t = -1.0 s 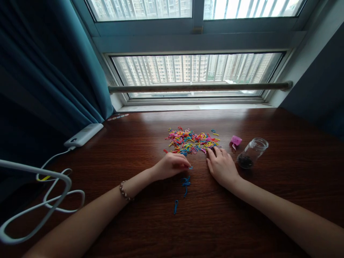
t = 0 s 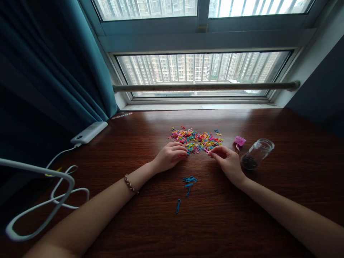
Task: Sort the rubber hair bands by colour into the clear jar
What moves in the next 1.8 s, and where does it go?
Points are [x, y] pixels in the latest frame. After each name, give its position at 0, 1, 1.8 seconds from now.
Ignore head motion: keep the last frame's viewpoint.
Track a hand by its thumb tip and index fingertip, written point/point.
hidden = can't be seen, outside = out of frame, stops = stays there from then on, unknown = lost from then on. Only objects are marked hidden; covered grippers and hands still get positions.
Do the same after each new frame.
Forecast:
pink hair band: [209, 153] [186, 197] [190, 191]
left hand: [184, 158]/[188, 155] [181, 152]/[183, 151] [181, 152]/[183, 149]
right hand: [211, 153]/[211, 152] [215, 153]/[210, 149] [196, 194]/[190, 196]

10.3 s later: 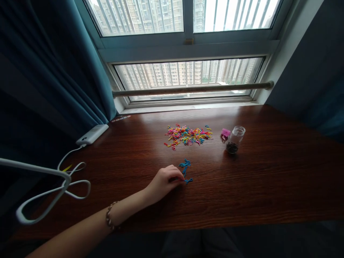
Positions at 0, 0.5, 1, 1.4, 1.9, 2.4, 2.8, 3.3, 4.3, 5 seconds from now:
left hand: [183, 181]/[184, 182] [181, 151]/[183, 151] [181, 144]/[184, 143] [182, 145]/[184, 146] [180, 144]/[180, 145] [178, 142]/[182, 140] [179, 141]/[181, 141] [184, 161]/[187, 164] [171, 139]/[176, 140] [170, 140]/[171, 138]

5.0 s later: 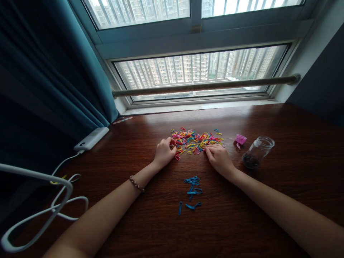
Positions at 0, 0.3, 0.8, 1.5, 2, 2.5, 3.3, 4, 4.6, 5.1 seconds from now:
red hair band: hidden hidden hidden hidden hidden hidden [188, 169] [198, 175] [196, 174] hidden
left hand: [174, 147]/[175, 145] [176, 147]/[177, 144] [179, 146]/[179, 143] [177, 144]/[178, 142] [177, 143]/[178, 142] [178, 144]/[178, 143] [187, 163]/[190, 168] [178, 145]/[183, 151] [180, 146]/[180, 144] [187, 157]/[190, 156]
right hand: [206, 149]/[204, 153] [210, 147]/[204, 145] [205, 151]/[202, 152] [204, 152]/[198, 151] [208, 147]/[202, 145] [204, 150]/[201, 149] [202, 153]/[196, 151] [206, 149]/[201, 148] [197, 175]/[193, 173] [198, 170]/[200, 170]

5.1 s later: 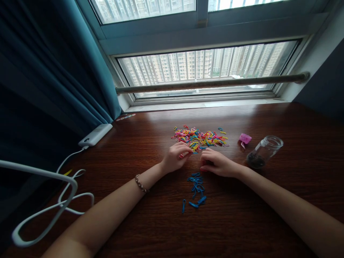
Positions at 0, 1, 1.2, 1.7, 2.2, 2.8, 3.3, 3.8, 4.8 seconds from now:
blue hair band: hidden hidden hidden hidden hidden hidden [185, 143] [192, 171] [192, 171]
left hand: [191, 155]/[193, 154] [186, 148]/[191, 146] [186, 148]/[191, 145] [180, 143]/[184, 141] [180, 149]/[189, 143] [181, 144]/[183, 144] [184, 144]/[185, 143] [192, 156]/[198, 151] [186, 146]/[187, 145]
right hand: [202, 168]/[204, 168] [210, 149]/[203, 148] [207, 151]/[203, 152] [199, 165]/[197, 167] [215, 147]/[208, 146] [212, 146]/[209, 144] [202, 161]/[199, 163] [212, 146]/[208, 148] [204, 156]/[200, 156]

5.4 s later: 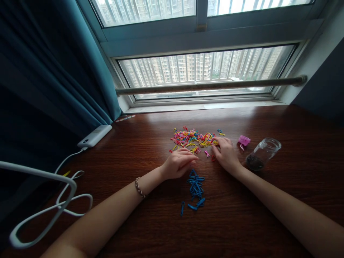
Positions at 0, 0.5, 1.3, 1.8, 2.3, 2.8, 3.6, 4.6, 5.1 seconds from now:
left hand: [191, 161]/[197, 158] [176, 144]/[181, 144] [174, 140]/[173, 140] [174, 140]/[175, 137] [175, 139]/[173, 140] [177, 139]/[175, 141] stops
right hand: [213, 146]/[211, 139] [208, 151]/[203, 153] [212, 148]/[209, 145] [216, 146]/[209, 142] [224, 145]/[221, 140] [219, 145]/[217, 141] [218, 145]/[217, 140] [217, 141]/[216, 138] [220, 139]/[218, 140]

